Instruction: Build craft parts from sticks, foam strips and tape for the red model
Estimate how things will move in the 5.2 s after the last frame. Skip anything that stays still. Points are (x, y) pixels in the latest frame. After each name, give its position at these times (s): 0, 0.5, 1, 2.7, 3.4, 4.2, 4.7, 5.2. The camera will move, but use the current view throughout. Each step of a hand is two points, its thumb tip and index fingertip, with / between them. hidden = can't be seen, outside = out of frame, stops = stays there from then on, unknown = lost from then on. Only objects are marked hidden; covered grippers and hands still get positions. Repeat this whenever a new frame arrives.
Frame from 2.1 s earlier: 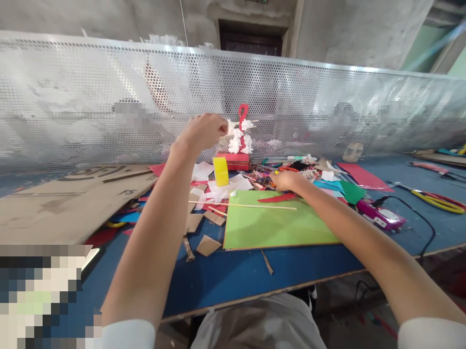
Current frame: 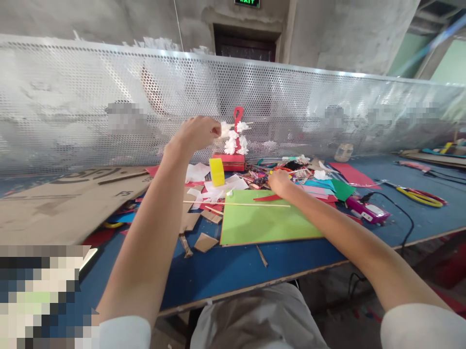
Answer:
yellow-handled scissors: (279, 175) (281, 175) (279, 172) (239, 162) (269, 163) hidden hidden hidden
strip of clear tape: (218, 147) (217, 147) hidden (215, 147) (212, 134) (248, 160) (253, 170) (262, 175)
right hand: (273, 185)/(273, 182) (274, 171)/(273, 167) (277, 168)/(275, 160) (237, 170)/(236, 162) (264, 166)/(263, 156) (251, 173)/(245, 170) (262, 184)/(262, 180) (270, 177)/(268, 169)

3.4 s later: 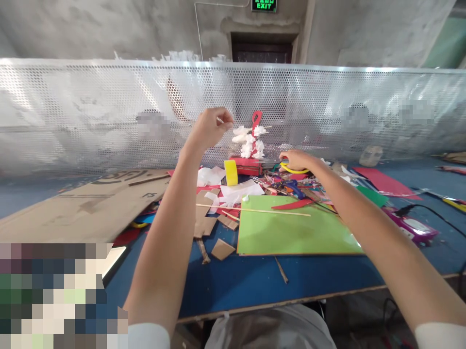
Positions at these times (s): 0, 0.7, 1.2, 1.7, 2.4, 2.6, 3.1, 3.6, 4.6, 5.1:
long thin wooden stick: (251, 210) (251, 210) (251, 210) (251, 206) (204, 184) stops
strip of clear tape: (231, 139) (266, 165) (271, 176) (280, 181) (280, 178) stops
left hand: (233, 124)/(235, 122) (265, 164)/(268, 165) (266, 156)/(268, 146) (264, 207)/(266, 208) (248, 187)/(256, 182) (247, 187)/(261, 182) (251, 190)/(264, 185) (253, 190)/(263, 186) (256, 190)/(260, 187) (259, 190)/(260, 188)
right hand: (281, 171)/(280, 160) (269, 179)/(263, 175) (280, 191)/(280, 186) (289, 184)/(287, 174) (288, 185)/(285, 168) (286, 186)/(283, 170) (281, 187)/(278, 169) (282, 186)/(279, 169) (279, 190)/(278, 169) (281, 182)/(280, 168)

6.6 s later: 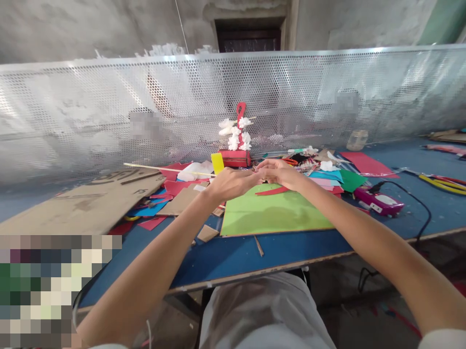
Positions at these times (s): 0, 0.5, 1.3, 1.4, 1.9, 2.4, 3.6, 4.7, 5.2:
long thin wooden stick: (191, 173) (187, 178) (182, 168) (183, 167) (189, 169) (187, 168) (200, 175) (203, 178) (192, 174)
strip of clear tape: (256, 171) (259, 170) (259, 171) (258, 171) (259, 174) (259, 173) (259, 173) (253, 165) (243, 154)
left hand: (254, 181)/(261, 174) (255, 176)/(261, 175) (255, 183)/(258, 181) (255, 183)/(257, 182) (258, 186)/(258, 184) (258, 185)/(258, 184) (256, 176)/(258, 178) (249, 161)/(250, 163) (235, 145)/(237, 147)
right hand: (259, 172)/(259, 169) (259, 169)/(260, 167) (256, 172)/(260, 176) (256, 173)/(259, 177) (258, 178)/(261, 179) (256, 177)/(261, 181) (263, 171)/(264, 175) (260, 171)/(259, 169) (255, 166)/(251, 165)

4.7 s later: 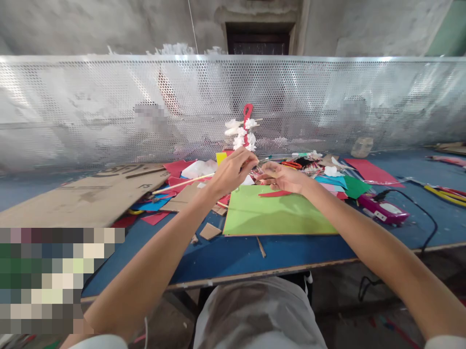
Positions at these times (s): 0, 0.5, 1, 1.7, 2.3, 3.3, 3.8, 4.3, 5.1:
long thin wooden stick: (210, 175) (199, 171) (185, 165) (191, 158) (194, 158) (203, 166) stops
strip of clear tape: (259, 166) (250, 155) (250, 153) (262, 156) stops
left hand: (255, 162)/(256, 164) (243, 145)/(244, 148) (244, 139)/(243, 144) (260, 145)/(261, 151) (260, 147)/(259, 152) (264, 153)/(264, 154) (261, 151)/(257, 157) (261, 154)/(262, 155) (264, 152)/(263, 157)
right hand: (265, 172)/(264, 170) (261, 167)/(257, 165) (262, 170)/(262, 153) (265, 162)/(266, 164) (261, 170)/(260, 168) stops

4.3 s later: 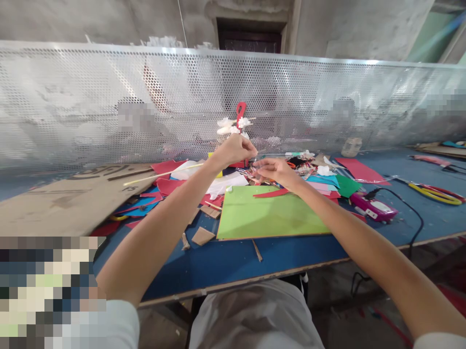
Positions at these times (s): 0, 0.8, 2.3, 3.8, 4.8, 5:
long thin wooden stick: (191, 168) (192, 168) (187, 177) (196, 169) (192, 166) (194, 172)
left hand: (255, 155)/(256, 155) (258, 152)/(258, 157) (255, 161)/(257, 158) (259, 157)/(258, 161) (263, 161)/(262, 162) (262, 157)/(262, 163)
right hand: (257, 171)/(255, 166) (258, 171)/(256, 167) (254, 171)/(253, 168) (259, 167)/(257, 165) (260, 165)/(257, 163) (262, 162)/(260, 163)

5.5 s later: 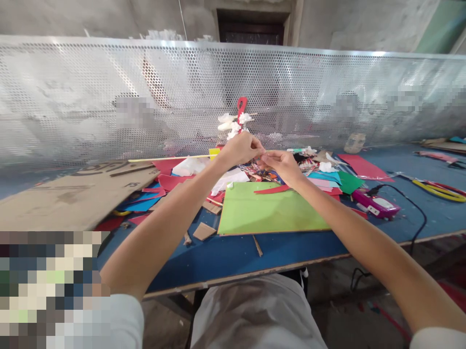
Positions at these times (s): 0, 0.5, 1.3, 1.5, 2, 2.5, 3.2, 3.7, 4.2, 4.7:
long thin wooden stick: (197, 157) (204, 164) (188, 165) (188, 162) (199, 169) (198, 161) (197, 145) (196, 145) (195, 150) (199, 166)
left hand: (263, 153)/(263, 157) (264, 154)/(264, 156) (261, 156)/(262, 161) (262, 157)/(263, 158) (262, 157)/(263, 159) (259, 155)/(261, 158) (258, 156)/(261, 156) (259, 156)/(262, 157) (261, 159)/(263, 159) (257, 163)/(258, 165)

